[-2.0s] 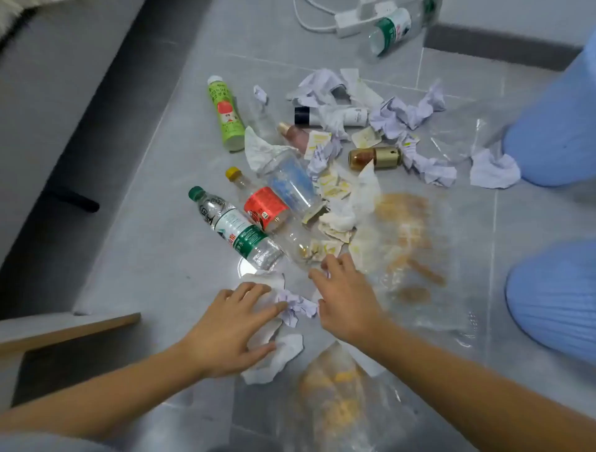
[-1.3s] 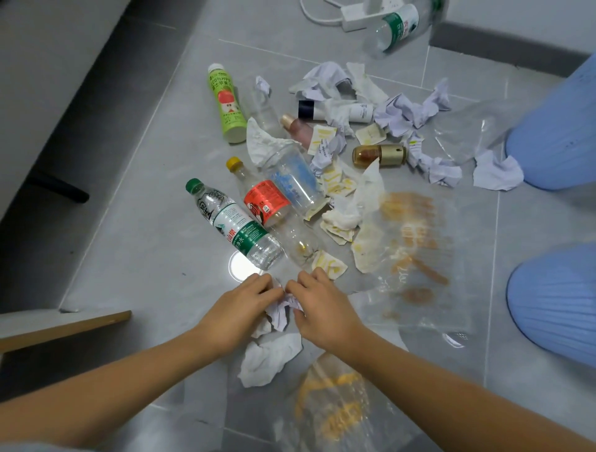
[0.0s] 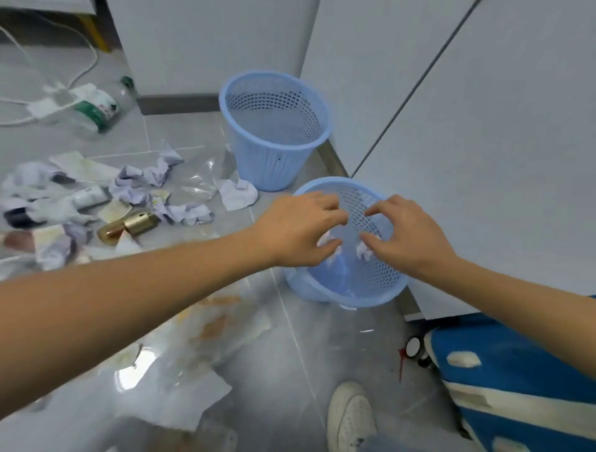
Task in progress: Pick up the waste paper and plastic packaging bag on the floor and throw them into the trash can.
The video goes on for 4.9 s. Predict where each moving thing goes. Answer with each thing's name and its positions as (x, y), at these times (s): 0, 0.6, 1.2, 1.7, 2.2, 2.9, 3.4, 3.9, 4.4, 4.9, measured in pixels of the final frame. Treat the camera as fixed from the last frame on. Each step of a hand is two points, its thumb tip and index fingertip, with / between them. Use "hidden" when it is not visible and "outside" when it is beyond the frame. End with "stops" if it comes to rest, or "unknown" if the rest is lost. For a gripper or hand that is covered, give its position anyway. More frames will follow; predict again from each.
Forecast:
clear plastic bag with orange print: (210, 322) (210, 322) (210, 322) (210, 322) (210, 322) (210, 322) (175, 292) (99, 224) (55, 238) (77, 206)
crumpled lavender paper: (365, 250) hidden hidden hidden (319, 262) hidden hidden hidden hidden hidden
white tissue: outside outside outside (50, 300) (341, 214) hidden hidden hidden hidden hidden
long white tissue sheet: (182, 399) (182, 399) (132, 403) (106, 289) (373, 237) (327, 265) stops
yellow-printed paper wrapper: (124, 357) (124, 357) (116, 323) (104, 276) (395, 199) hidden hidden hidden hidden hidden
left hand: (337, 242)/(335, 228) outside outside (37, 342)/(47, 339) (352, 224)/(358, 193) (129, 269)/(117, 266) (133, 287)/(120, 265) (9, 224)/outside (12, 188)/outside (28, 219)/(43, 219)
right hand: (360, 236)/(367, 218) (73, 406)/(57, 373) (138, 388)/(108, 388) (84, 292)/(64, 283) (386, 203)/(391, 196) (198, 277)/(201, 265) (220, 282)/(221, 260) (196, 219)/(182, 187) (140, 232)/(161, 215) (115, 185)/(116, 175)

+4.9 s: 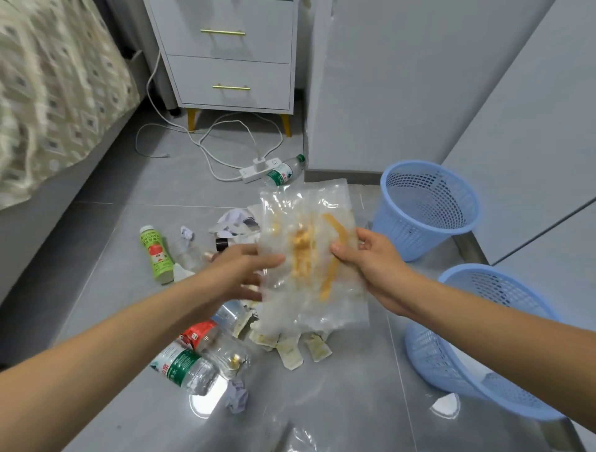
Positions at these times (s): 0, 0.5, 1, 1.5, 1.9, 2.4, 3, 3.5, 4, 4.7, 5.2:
clear plastic bag with orange print: (312, 258) (310, 260) (306, 290) (513, 294) (504, 351) (466, 355) hidden hidden hidden hidden hidden
clear plastic bag with orange print: (293, 438) (293, 438) (293, 438) (293, 438) (293, 438) (293, 438) (293, 438) outside (201, 393) (192, 343) (185, 338)
left hand: (287, 261)/(281, 260) (269, 253)/(280, 233) (281, 261)/(278, 260) (461, 269)/(472, 255) (474, 298)/(482, 298) (395, 290)/(404, 292) (297, 385)/(300, 379) outside/(211, 413) (201, 353)/(203, 343) (179, 325)/(192, 318) (209, 292)/(213, 263)
right hand: (332, 248)/(329, 239) (350, 264)/(336, 245) (343, 273)/(341, 253) (530, 287)/(529, 273) (513, 335)/(517, 330) (448, 342)/(453, 337) (415, 345)/(410, 346) outside/(290, 431) (308, 355)/(313, 357) (302, 302)/(283, 312) (258, 320)/(251, 313)

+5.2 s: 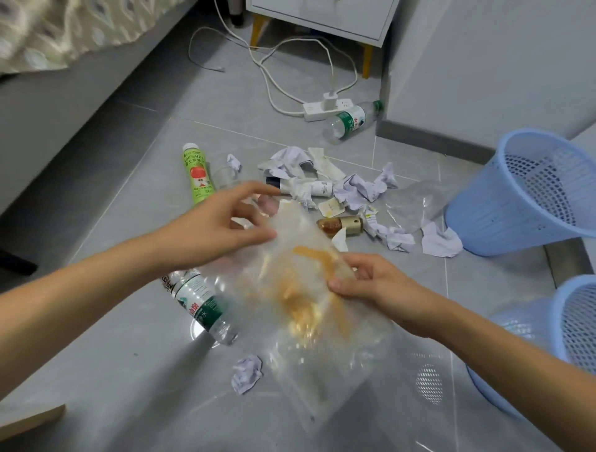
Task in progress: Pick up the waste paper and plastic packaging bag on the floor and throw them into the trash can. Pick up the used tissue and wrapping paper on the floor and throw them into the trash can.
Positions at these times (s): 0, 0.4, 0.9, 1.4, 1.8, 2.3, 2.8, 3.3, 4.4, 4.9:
clear plastic bag with orange print: (307, 303) (308, 269) (314, 300) (401, 293) outside (549, 382) (532, 374) (550, 390) (562, 383) (562, 383)
yellow-printed paper wrapper: (365, 329) (365, 329) (365, 329) (365, 329) (365, 329) (365, 329) (365, 329) (365, 329) (353, 334) (326, 319)
left hand: (276, 234)/(285, 196) (277, 266)/(281, 258) (247, 264)/(280, 268) (369, 244)/(371, 242) (547, 258)/(527, 264) (545, 273)/(533, 284) (544, 276)/(540, 289) (455, 255)/(451, 266) (259, 387)/(255, 378) (201, 403)/(239, 386)
right hand: (328, 284)/(317, 273) (340, 270)/(328, 261) (363, 274)/(350, 271) (435, 274)/(439, 272) outside (587, 371)/outside (499, 391)/(495, 355) (502, 378)/(501, 355) (353, 350)/(348, 320) (322, 344)/(320, 329)

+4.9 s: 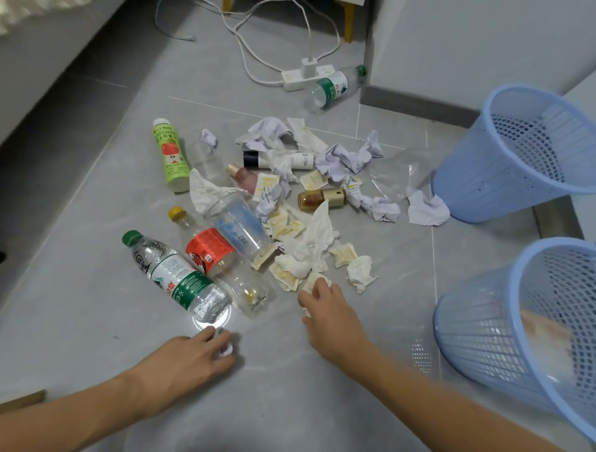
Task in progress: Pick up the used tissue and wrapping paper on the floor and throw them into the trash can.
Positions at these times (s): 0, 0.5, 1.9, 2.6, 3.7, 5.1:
crumpled lavender paper ball: (224, 349) (436, 271) (518, 285) (518, 285) hidden hidden
yellow-printed paper wrapper: (312, 294) (492, 260) (570, 353) stops
large white tissue: (314, 237) (314, 237) (321, 236) (318, 216) (585, 302) hidden
small crumpled white tissue: (360, 273) hidden (360, 275) (326, 252) hidden hidden
stained tissue and wrapper scraps: (290, 270) (290, 270) (290, 270) (290, 270) hidden (382, 255)
left hand: (184, 380)/(221, 362) (474, 296)/(500, 270) (303, 257)/(312, 242) (301, 224)/(292, 213) (544, 259)/(548, 255) (332, 232)/(339, 225)
right hand: (307, 317)/(304, 302) (491, 256)/(501, 256) (359, 283)/(357, 273) (321, 243)/(323, 207) outside (383, 262)/(378, 260)

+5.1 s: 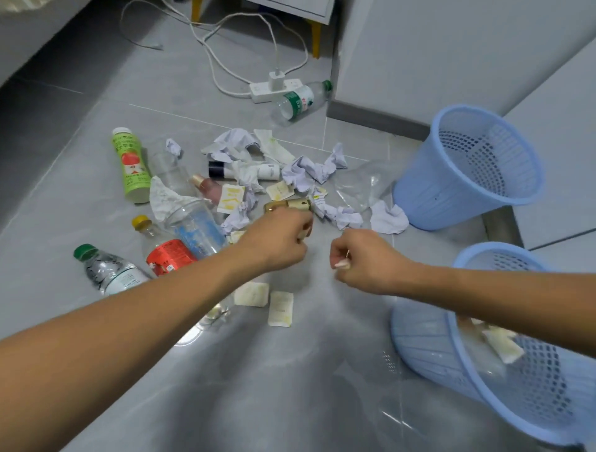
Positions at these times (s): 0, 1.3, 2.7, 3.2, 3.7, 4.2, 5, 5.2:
twisted lavender paper: (346, 218) (346, 218) hidden hidden (363, 234) (579, 287) hidden hidden
flattened pale lavender paper: (388, 218) (388, 218) (388, 218) (378, 215) (376, 228) (570, 334) hidden hidden
left hand: (295, 243)/(302, 235) (253, 252)/(265, 237) (409, 222)/(398, 223) (358, 227)/(361, 219) (362, 242)/(366, 232) (565, 333)/(584, 311) (273, 305)/(280, 283) (261, 304)/(272, 282)
right hand: (344, 272)/(339, 270) (277, 326)/(277, 291) (449, 218)/(446, 216) (390, 236)/(385, 201) (383, 227)/(378, 220) (570, 335)/(569, 325) (325, 221)/(323, 189) (310, 226)/(321, 198)

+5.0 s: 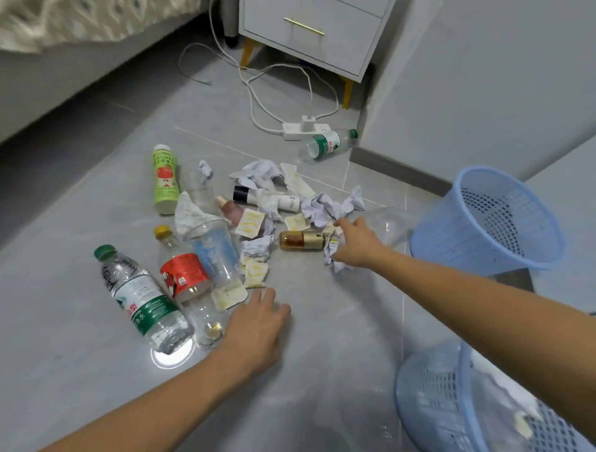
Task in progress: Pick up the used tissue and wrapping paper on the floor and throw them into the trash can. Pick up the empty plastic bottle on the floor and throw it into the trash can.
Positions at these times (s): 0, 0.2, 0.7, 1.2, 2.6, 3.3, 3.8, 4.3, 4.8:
clear water bottle with green label: (142, 300) (142, 300) (142, 300) hidden (146, 300) (119, 303) (128, 321) (244, 106) outside
red-label bottle with yellow cap: (189, 281) (189, 281) (189, 281) hidden (178, 278) (188, 318) (228, 327) (423, 241) outside
crumpled printed lavender paper: (333, 250) (329, 245) (315, 289) (543, 298) hidden hidden hidden hidden hidden
left hand: (271, 335)/(281, 313) (258, 333)/(273, 311) (268, 328)/(280, 318) (491, 334)/(511, 328) (144, 266)/(124, 282) (108, 241)/(92, 250) (140, 291)/(110, 288) unknown
right hand: (333, 257)/(336, 227) (318, 260)/(333, 234) (317, 299)/(316, 281) (519, 318)/(535, 311) (174, 306)/(185, 269) (139, 277)/(146, 256) (207, 281)/(217, 262) (593, 268)/outside outside

